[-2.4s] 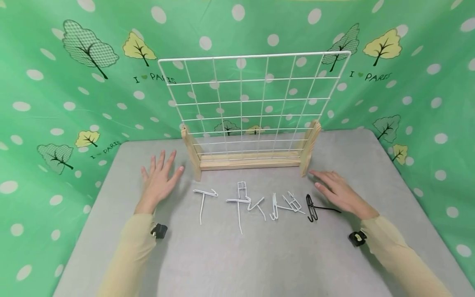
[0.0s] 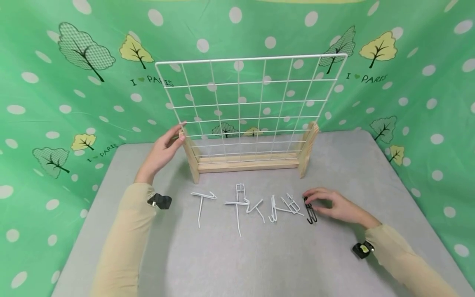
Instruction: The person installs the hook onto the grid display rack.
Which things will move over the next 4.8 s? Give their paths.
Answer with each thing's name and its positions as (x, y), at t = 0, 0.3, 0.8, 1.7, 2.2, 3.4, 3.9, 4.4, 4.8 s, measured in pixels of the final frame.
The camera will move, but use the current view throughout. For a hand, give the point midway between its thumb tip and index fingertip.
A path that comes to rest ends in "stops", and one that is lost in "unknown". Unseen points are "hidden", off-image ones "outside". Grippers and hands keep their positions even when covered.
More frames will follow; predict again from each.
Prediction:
black wire hook: (311, 210) (311, 210) (310, 208) (311, 200) (310, 192) (309, 177) (311, 166) (316, 157) (324, 150)
right hand: (308, 207) (309, 208) (310, 206) (313, 196) (312, 189) (310, 174) (313, 163) (320, 155) (327, 148)

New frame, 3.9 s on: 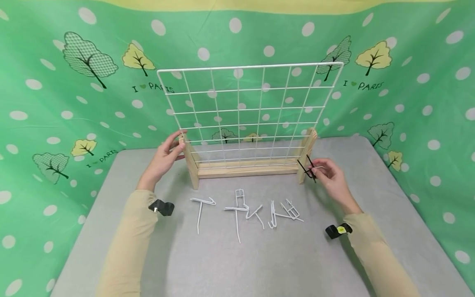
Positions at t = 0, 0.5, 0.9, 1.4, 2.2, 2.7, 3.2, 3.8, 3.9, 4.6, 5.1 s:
black wire hook: (310, 171) (315, 162) (322, 155) (326, 151) (322, 139) (320, 129) (319, 121) (316, 117) (315, 117) (311, 123) (311, 123)
right hand: (312, 168) (318, 159) (325, 153) (329, 148) (326, 133) (324, 123) (325, 115) (321, 111) (321, 111) (317, 118) (316, 120)

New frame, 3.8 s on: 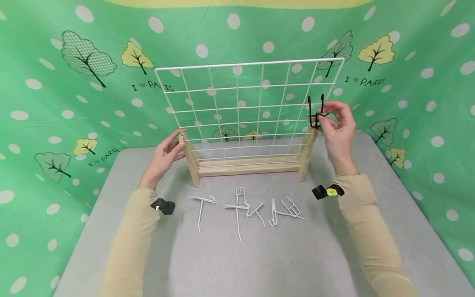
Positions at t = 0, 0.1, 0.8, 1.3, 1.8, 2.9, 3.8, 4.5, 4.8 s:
right hand: (322, 109) (321, 108) (317, 116) (316, 117) (321, 123) (303, 153) (296, 176) (294, 187) (292, 193)

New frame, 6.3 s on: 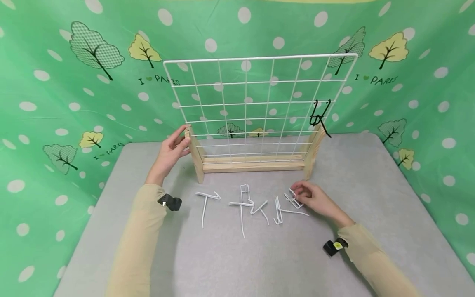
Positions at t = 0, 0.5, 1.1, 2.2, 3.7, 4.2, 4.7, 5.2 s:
small white wire hook: (295, 199) (294, 198) (295, 195) (289, 185) (297, 164) (295, 157) (291, 153) (291, 149)
right hand: (293, 195) (293, 195) (295, 191) (290, 181) (299, 158) (297, 151) (293, 147) (294, 143)

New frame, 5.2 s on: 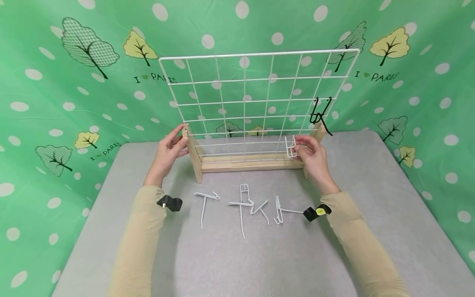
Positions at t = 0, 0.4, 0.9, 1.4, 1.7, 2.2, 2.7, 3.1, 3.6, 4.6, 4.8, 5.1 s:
right hand: (294, 142) (294, 144) (292, 144) (290, 152) (293, 154) (292, 160) (291, 168) (287, 173) (275, 180) (272, 204) stops

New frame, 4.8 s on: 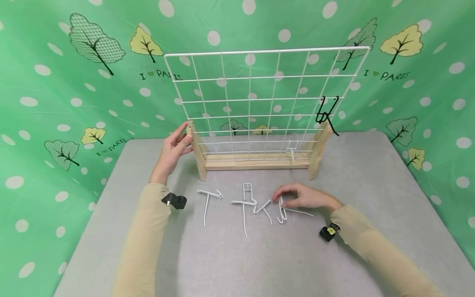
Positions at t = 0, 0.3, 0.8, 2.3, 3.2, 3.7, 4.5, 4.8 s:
long white wire hook: (284, 210) (283, 210) (280, 210) (276, 189) (273, 181) (274, 173) (278, 162) (280, 157)
right hand: (275, 205) (277, 206) (276, 205) (276, 188) (273, 180) (274, 172) (280, 159) (282, 154)

